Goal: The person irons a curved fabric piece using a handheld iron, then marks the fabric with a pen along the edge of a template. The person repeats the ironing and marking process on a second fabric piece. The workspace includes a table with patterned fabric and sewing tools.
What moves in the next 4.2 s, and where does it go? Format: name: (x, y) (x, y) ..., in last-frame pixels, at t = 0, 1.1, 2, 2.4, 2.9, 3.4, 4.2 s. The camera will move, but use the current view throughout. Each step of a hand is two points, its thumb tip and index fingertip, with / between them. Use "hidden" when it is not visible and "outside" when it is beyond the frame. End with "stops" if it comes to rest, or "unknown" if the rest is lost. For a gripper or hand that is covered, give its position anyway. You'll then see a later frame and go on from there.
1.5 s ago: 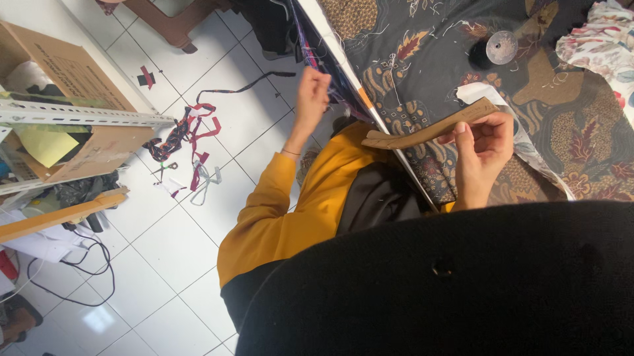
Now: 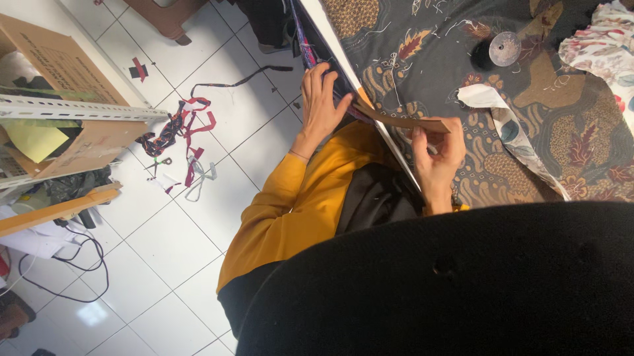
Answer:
curved brown cardboard template: (401, 122) (400, 121) (363, 106) (354, 100) (345, 100) (341, 100) hidden
purple and blue plastic pouch: (314, 56) (329, 64) (321, 51) (323, 51) (318, 54) (317, 53) (303, 50)
left hand: (349, 92)/(335, 72) (342, 73)/(329, 75) (340, 51)/(324, 62) (343, 44)/(325, 66) (334, 47)/(327, 64) (329, 40)/(323, 66) (315, 46)/(315, 62)
right hand: (419, 128)/(428, 122) (413, 136)/(427, 140) (384, 128)/(396, 121) (366, 138)/(368, 136) (367, 139)/(367, 132) (353, 136)/(352, 126) (316, 96)/(319, 72)

